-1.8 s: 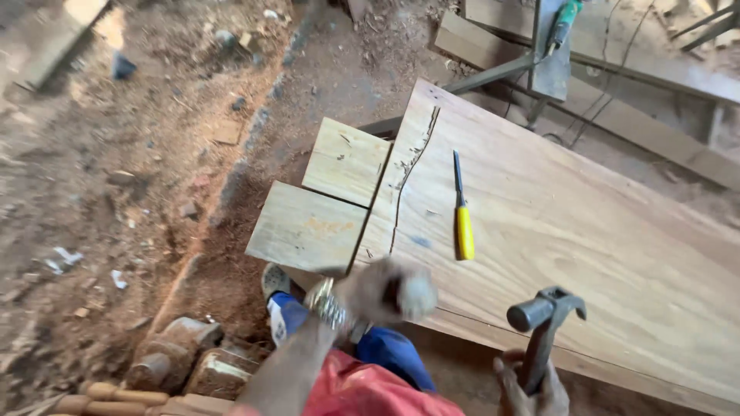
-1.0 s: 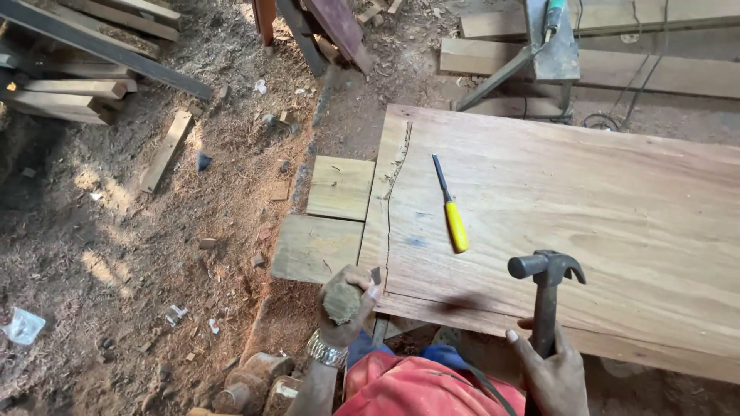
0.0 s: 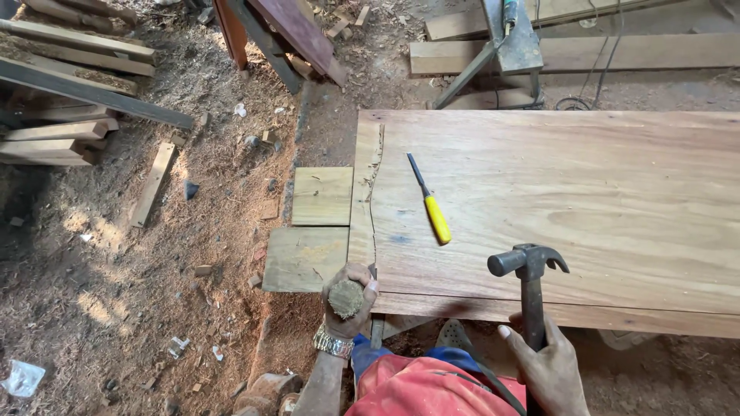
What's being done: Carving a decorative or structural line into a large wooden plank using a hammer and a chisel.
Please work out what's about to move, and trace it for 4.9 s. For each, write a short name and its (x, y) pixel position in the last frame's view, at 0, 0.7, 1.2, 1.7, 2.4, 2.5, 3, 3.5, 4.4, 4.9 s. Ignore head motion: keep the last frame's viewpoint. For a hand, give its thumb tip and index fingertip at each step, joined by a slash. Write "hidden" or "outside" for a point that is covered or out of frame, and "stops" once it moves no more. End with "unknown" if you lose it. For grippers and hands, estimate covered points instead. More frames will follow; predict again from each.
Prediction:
claw hammer: (531, 295) (519, 294) (510, 293) (492, 291) (422, 279) (415, 277) (393, 289) (364, 266) (410, 271) (410, 251)
wide chisel with wooden handle: (353, 292) (354, 290) (355, 289) (355, 280) (351, 270) (347, 269) hidden hidden (362, 278) hidden
left hand: (376, 283)/(369, 284) (379, 282)/(371, 282) (380, 283)/(373, 283) (380, 274)/(374, 273) (374, 282)/(357, 264) (373, 281)/(360, 263) (377, 268)/(376, 255) (384, 263)/(379, 253) (387, 271)/(384, 265) (384, 270)/(382, 263)
right hand: (503, 328)/(513, 326) (494, 326)/(507, 323) (490, 327)/(505, 317) (480, 326)/(497, 315) (439, 309)/(441, 283) (433, 306)/(434, 281) (428, 303)/(410, 261) (420, 295)/(413, 264) (440, 275)/(432, 257) (447, 261)/(439, 243)

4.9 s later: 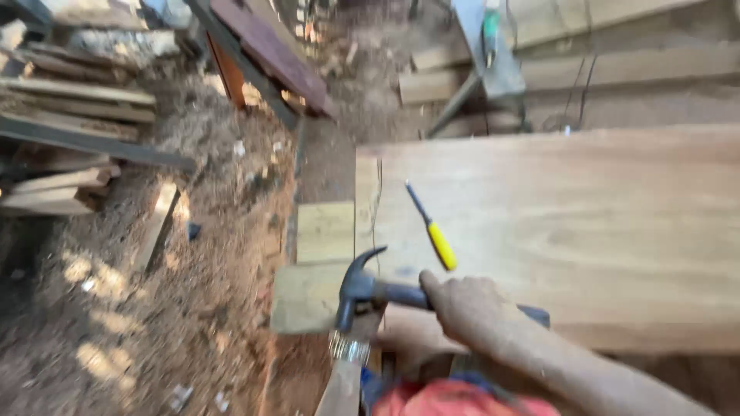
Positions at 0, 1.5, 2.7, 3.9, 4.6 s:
claw hammer: (407, 296) (449, 289) (236, 311) (217, 324) (265, 322)
left hand: (387, 312)/(384, 306) (297, 311)/(298, 314) (335, 309)/(327, 301) (311, 320)/(310, 323) (312, 321)/(313, 312)
right hand: (443, 303)/(434, 286) (452, 327)/(465, 309) (248, 316)/(237, 300) (231, 329)/(213, 309) (264, 326)/(257, 304)

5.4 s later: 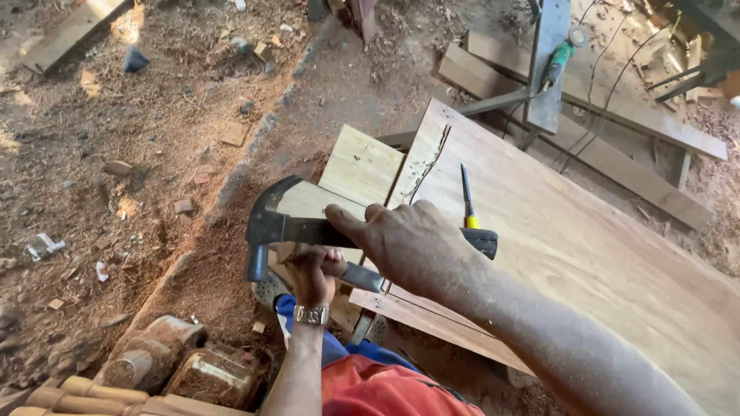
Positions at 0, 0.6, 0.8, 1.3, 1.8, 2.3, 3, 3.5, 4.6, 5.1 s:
claw hammer: (341, 233) (332, 236) (322, 237) (324, 243) (414, 256) (469, 293) (484, 317) (470, 334) (481, 363) (450, 334)
wide chisel with wooden handle: (333, 267) (327, 266) (328, 267) (342, 271) (357, 274) (378, 278) (388, 286) hidden (374, 266) (372, 263)
left hand: (325, 246)/(327, 252) (314, 241)/(317, 244) (316, 242)/(317, 244) (315, 248)/(312, 241) (364, 271)/(375, 268) (399, 288)/(399, 279) (410, 293)/(400, 274) (397, 291)/(396, 273) (390, 282)/(387, 262) (403, 275)/(398, 251)
right hand: (366, 237)/(332, 202) (359, 245)/(318, 208) (344, 244)/(309, 208) (330, 253)/(322, 224) (441, 280)/(453, 262) (491, 324)/(511, 314) (499, 356)/(518, 335) (493, 369)/(502, 348) (510, 389)/(525, 356) (485, 355)/(488, 332)

